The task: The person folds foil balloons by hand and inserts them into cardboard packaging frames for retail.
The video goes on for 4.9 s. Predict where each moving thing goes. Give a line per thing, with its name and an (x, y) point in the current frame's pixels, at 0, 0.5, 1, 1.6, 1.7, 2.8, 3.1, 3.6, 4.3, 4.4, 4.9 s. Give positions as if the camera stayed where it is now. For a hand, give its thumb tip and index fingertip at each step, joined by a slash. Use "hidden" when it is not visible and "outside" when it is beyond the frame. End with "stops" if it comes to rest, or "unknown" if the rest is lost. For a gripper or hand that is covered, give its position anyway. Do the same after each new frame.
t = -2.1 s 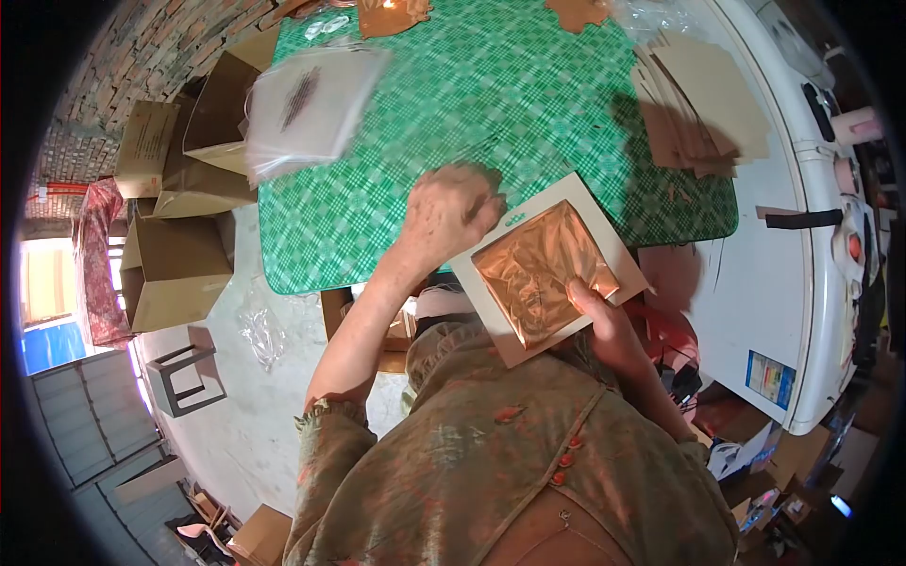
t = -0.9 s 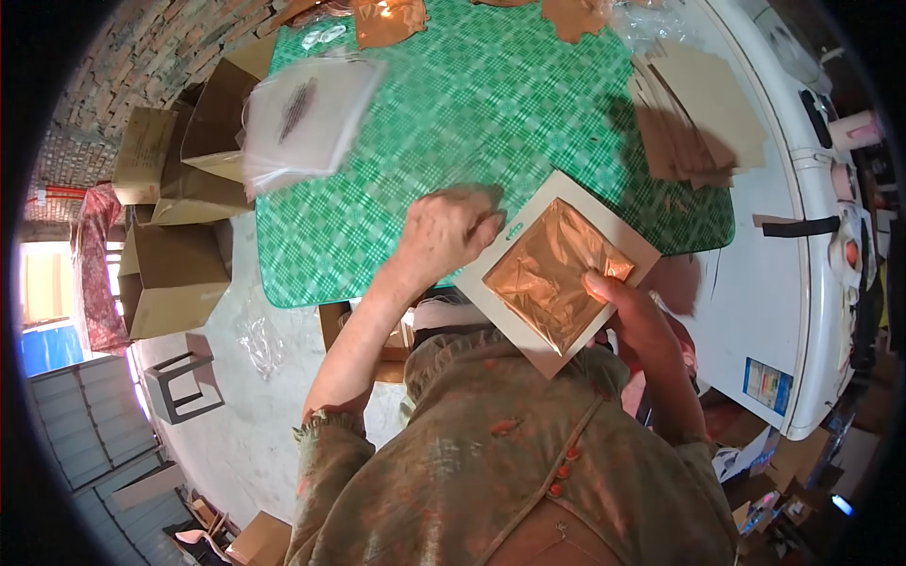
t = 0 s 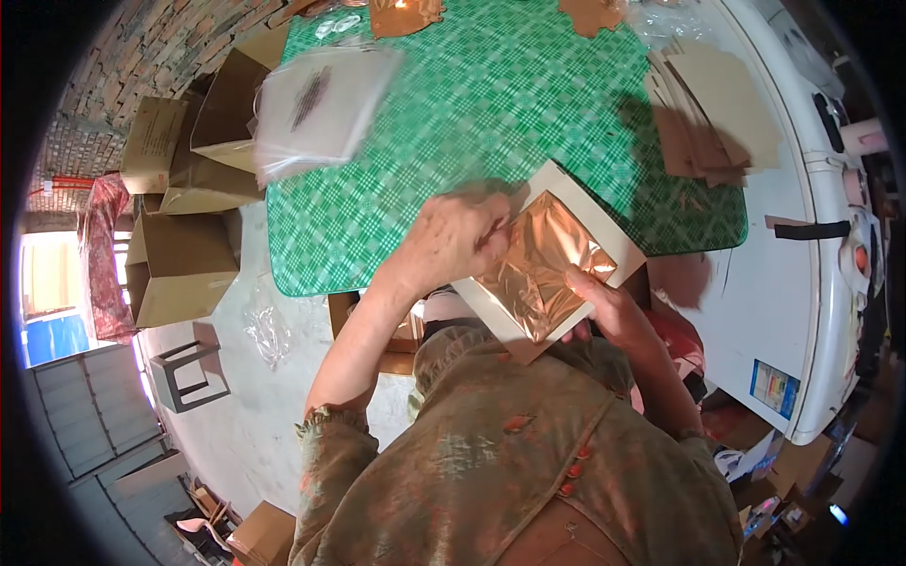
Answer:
cardboard card with folded copper balloon: (546, 263) (541, 254) (518, 254) (503, 210) (509, 209) (498, 212) (499, 213) (497, 213) (490, 218) stops
clear plastic bag with printed warning: (467, 177) (471, 173) (491, 177) (489, 145) (494, 141) (477, 143) (477, 150) (476, 152) (471, 155) stops
left hand: (500, 229)/(493, 223) (511, 233)/(508, 222) (442, 267)/(433, 263) (456, 284)/(473, 287) (461, 285)/(478, 292) (454, 282)/(466, 295) (458, 282)/(469, 291) (474, 284)/(482, 286) (473, 286)/(484, 297) (472, 286)/(484, 296) (455, 277)/(476, 290)
right hand: (573, 273)/(551, 284) (558, 268)/(532, 279) (550, 268)/(520, 283) (597, 232)/(591, 227) (665, 103)/(665, 104) (660, 16)/(655, 12) outside (638, 43)/(639, 28) (556, 206)/(565, 192) (552, 207)/(564, 193) (571, 228)/(565, 199)

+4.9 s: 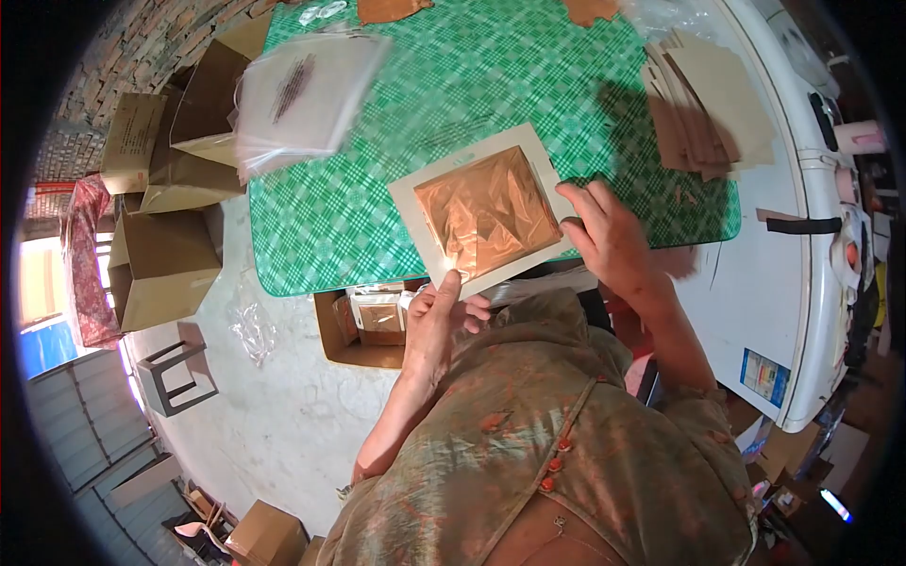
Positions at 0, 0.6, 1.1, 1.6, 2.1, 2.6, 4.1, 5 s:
cardboard card with folded copper balloon: (486, 212) (486, 222) (494, 244) (496, 233) (491, 233) (499, 230) (508, 288) (503, 285)
clear plastic bag with printed warning: (464, 150) (468, 157) (480, 179) (483, 164) (474, 163) (481, 166) (505, 234) (495, 240)
left hand: (449, 273)/(470, 284) (450, 283)/(464, 283) (459, 310)/(465, 304) (454, 297)/(450, 278) (448, 289)/(449, 276) (448, 295)/(450, 278) (440, 313)/(444, 282) (446, 325)/(451, 309)
right hand: (569, 222)/(563, 192) (576, 231)/(581, 210) (579, 291)/(581, 272) (781, 182)/(797, 158) (777, 138)/(781, 100) (787, 173)/(791, 147) (577, 283)/(565, 291) (575, 295)/(570, 296)

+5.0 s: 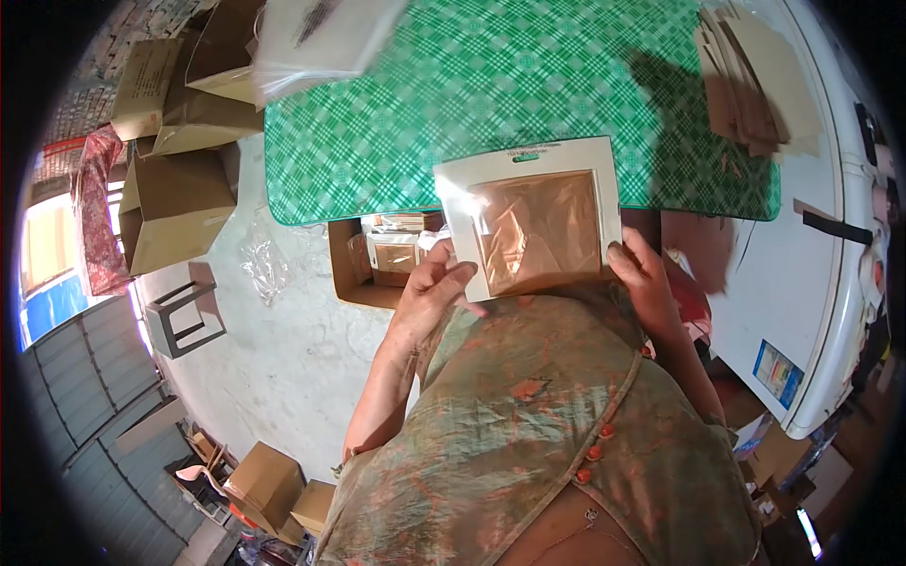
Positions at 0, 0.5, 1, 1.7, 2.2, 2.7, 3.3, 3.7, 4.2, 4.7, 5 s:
cardboard card with folded copper balloon: (535, 226) (532, 217) (539, 211) (542, 203) (544, 191) (536, 193) (528, 194) (529, 190) (529, 198) (538, 215) (535, 215)
clear plastic bag with printed warning: (531, 177) (525, 172) (536, 171) (538, 168) (540, 160) (531, 167) (522, 170) (525, 173) (526, 180) (539, 194) (537, 194)
left hand: (469, 264)/(477, 248) (465, 263)/(476, 255) (475, 249)/(483, 221) (480, 243)/(489, 228) (482, 239)/(490, 235) (474, 240)/(481, 232) (471, 246)/(477, 246) (478, 263)/(478, 232) (476, 256)/(479, 258) (475, 272)/(483, 266) (472, 268)/(480, 257)
right hand: (611, 248)/(604, 248) (618, 241)/(602, 246) (617, 228)/(603, 231) (616, 220)/(607, 239) (624, 231)/(601, 216) (615, 232)/(599, 220) (613, 246)/(596, 228) (613, 236)/(594, 224) (607, 239)/(591, 239) (627, 176)/(624, 167) (607, 145)/(617, 138)

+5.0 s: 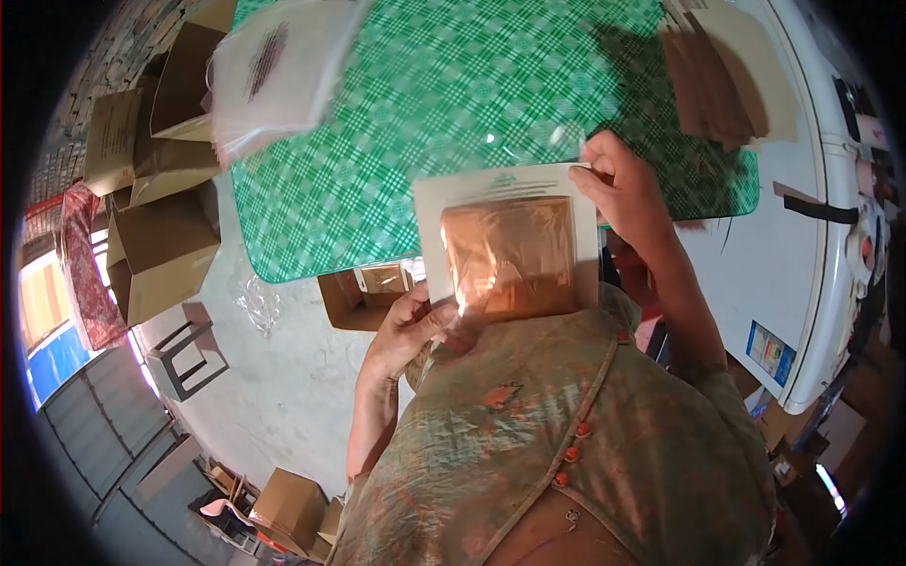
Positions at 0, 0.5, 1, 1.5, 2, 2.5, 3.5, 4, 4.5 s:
cardboard card with folded copper balloon: (507, 250) (486, 227) (489, 223) (489, 233) (485, 233) (488, 217) (468, 125) (472, 110) (469, 108)
clear plastic bag with printed warning: (507, 229) (485, 218) (488, 215) (487, 224) (485, 229) (488, 217) (469, 130) (472, 115) (470, 112)
left hand: (453, 307)/(459, 293) (441, 293)/(456, 285) (414, 270)/(434, 259) (424, 287)/(435, 294) (443, 305)/(438, 274) (442, 299)/(442, 282) (424, 219)/(395, 187) (488, 181)/(487, 128) (486, 178)/(498, 128)
right hand: (573, 170)/(583, 159) (599, 215)/(596, 193) (572, 260)/(558, 250) (575, 256)/(562, 266) (576, 247)/(564, 262) (576, 251)/(562, 241) (540, 233)/(534, 209) (505, 239)/(501, 201) (511, 228)/(499, 199)

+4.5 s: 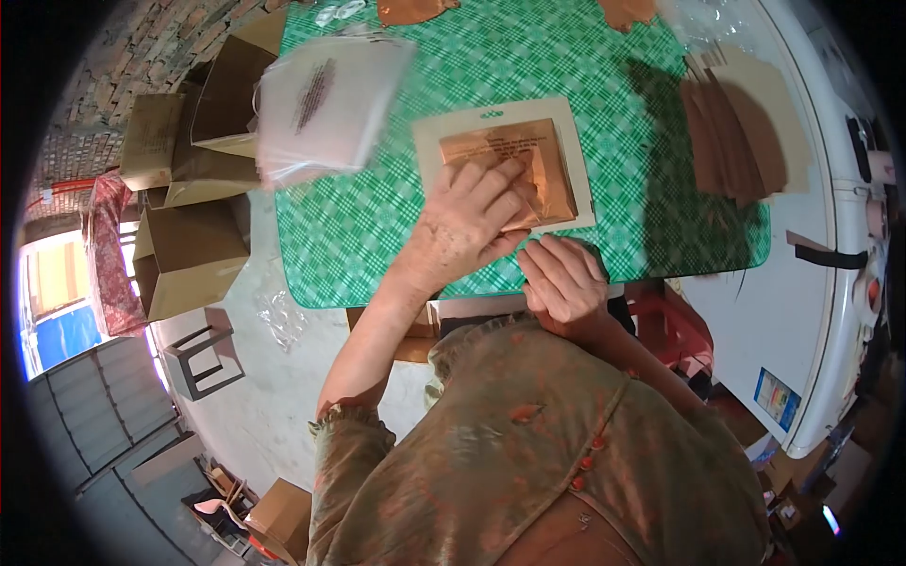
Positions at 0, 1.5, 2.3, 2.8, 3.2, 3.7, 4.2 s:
left hand: (516, 234)/(529, 190) (508, 223)/(542, 193) (535, 233)/(564, 201) stops
right hand: (534, 280)/(526, 254) (534, 272)/(529, 256) (533, 275)/(524, 253) (603, 271)/(595, 248) (609, 276)/(600, 261) (603, 244)/(602, 242) (572, 323)/(576, 319)

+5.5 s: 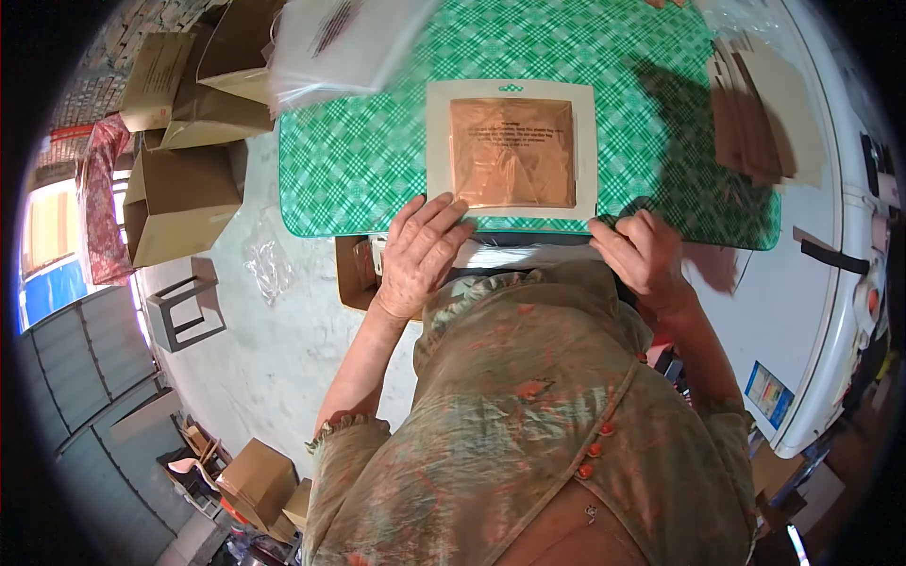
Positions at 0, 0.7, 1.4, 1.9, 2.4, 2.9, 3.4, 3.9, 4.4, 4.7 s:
cardboard card with folded copper balloon: (511, 151) (509, 150) (486, 167) (468, 144) (411, 205) (321, 283) hidden hidden hidden hidden
clear plastic bag with printed warning: (511, 154) (509, 150) (486, 167) (468, 144) (411, 205) (321, 283) hidden hidden hidden hidden
left hand: (460, 236)/(469, 223) (459, 206)/(464, 186) (417, 251)/(417, 215) (382, 252)/(402, 248) (364, 244)/(371, 233) (312, 304)/(319, 299) (296, 264)/(299, 261) (267, 14)/(270, 2) outside unknown
right hand: (600, 244)/(596, 225) (586, 206)/(599, 210) (586, 198)/(588, 178) (568, 156)/(572, 136) (487, 170)/(455, 130) outside outside outside outside outside

